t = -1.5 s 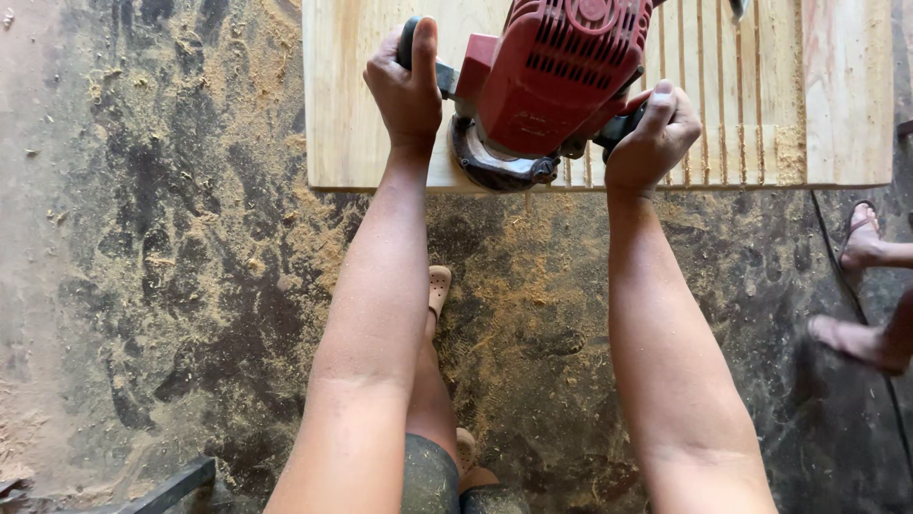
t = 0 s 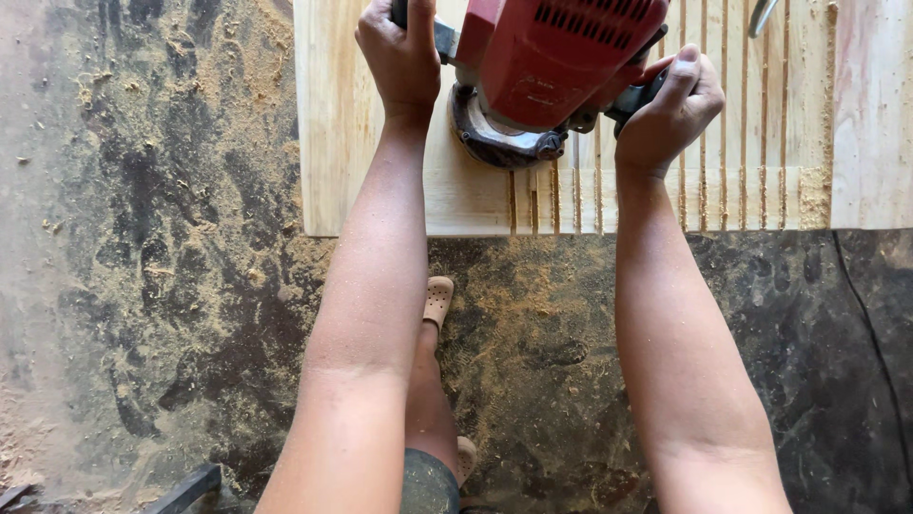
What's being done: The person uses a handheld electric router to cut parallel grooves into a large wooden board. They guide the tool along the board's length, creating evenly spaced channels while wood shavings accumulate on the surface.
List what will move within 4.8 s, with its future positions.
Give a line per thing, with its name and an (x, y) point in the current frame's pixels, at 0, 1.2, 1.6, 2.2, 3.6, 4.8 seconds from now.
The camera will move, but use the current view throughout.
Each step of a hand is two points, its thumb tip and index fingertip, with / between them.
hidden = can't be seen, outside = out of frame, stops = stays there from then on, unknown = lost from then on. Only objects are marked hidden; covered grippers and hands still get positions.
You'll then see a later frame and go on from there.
red electric router: (539, 60) (536, 31) (536, 11) outside outside outside
left hand: outside/(416, 32) outside unknown
right hand: (697, 52)/(650, 80) (700, 13)/(653, 49) outside/(652, 22) outside/(651, 9) outside outside

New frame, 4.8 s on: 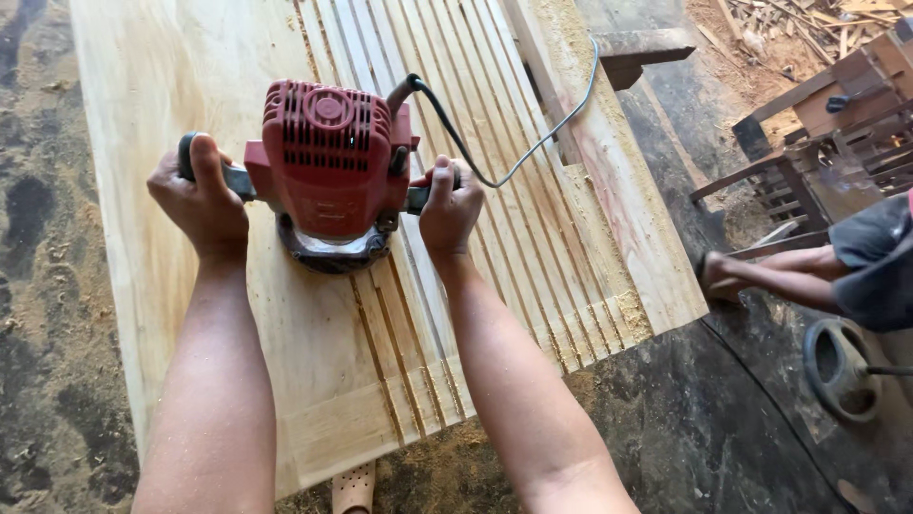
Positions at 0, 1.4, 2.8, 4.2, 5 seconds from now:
red electric router: (328, 178) (332, 161) (331, 124) (322, 92) (316, 88)
left hand: (202, 137)/(225, 169) (196, 119)/(223, 149) (193, 76)/(211, 114) (185, 34)/(206, 71) (182, 31)/(202, 69)
right hand: (445, 158)/(428, 179) (441, 143)/(426, 167) (435, 105)/(419, 134) (410, 75)/(410, 101) (408, 69)/(409, 96)

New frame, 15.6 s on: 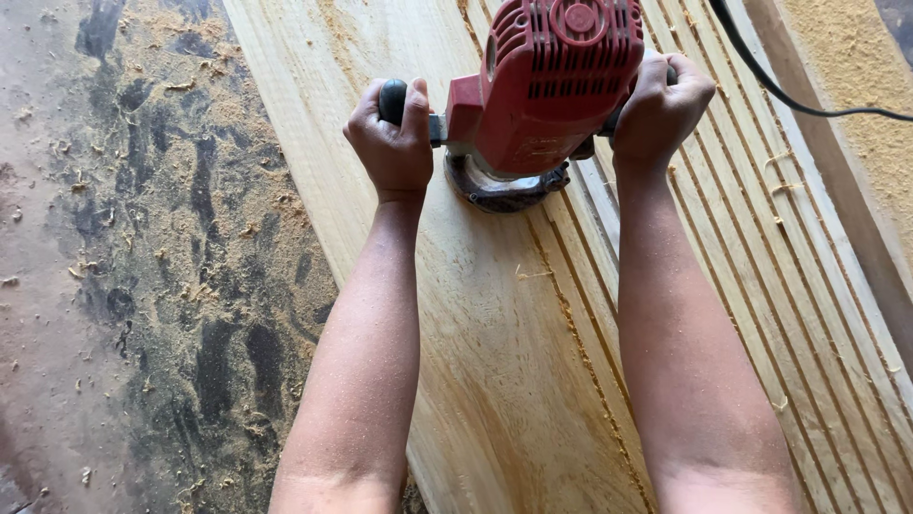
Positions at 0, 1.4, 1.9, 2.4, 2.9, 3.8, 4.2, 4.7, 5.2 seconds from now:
red electric router: (542, 111) (510, 36) (505, 16) outside outside outside outside outside outside
left hand: (417, 80)/(413, 107) (386, 5)/(383, 36) outside/(374, 17) outside outside outside outside outside outside
right hand: (660, 57)/(637, 88) outside/(600, 16) outside outside outside outside outside outside outside

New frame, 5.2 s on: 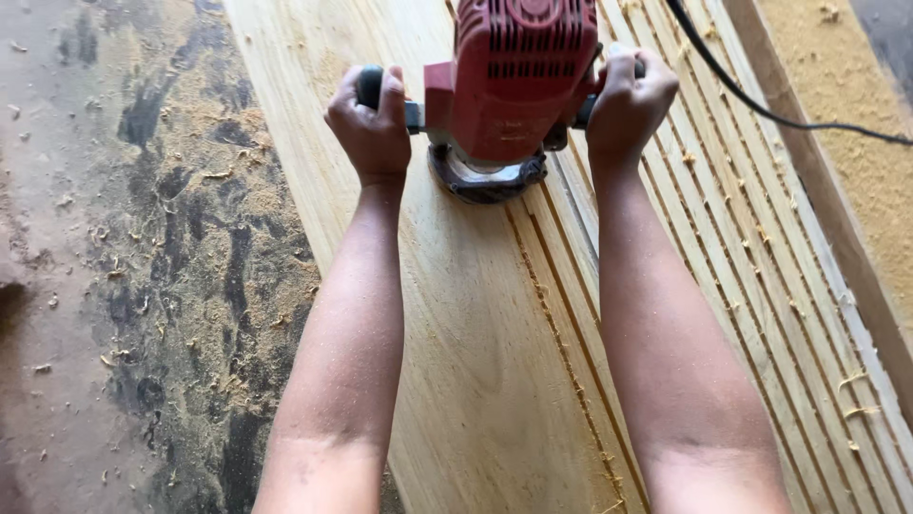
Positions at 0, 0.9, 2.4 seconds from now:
red electric router: (508, 94) (495, 59) outside
left hand: (390, 62)/(389, 88) (376, 30)/(375, 57) outside
right hand: (626, 45)/(607, 74) (605, 10)/(589, 39) outside

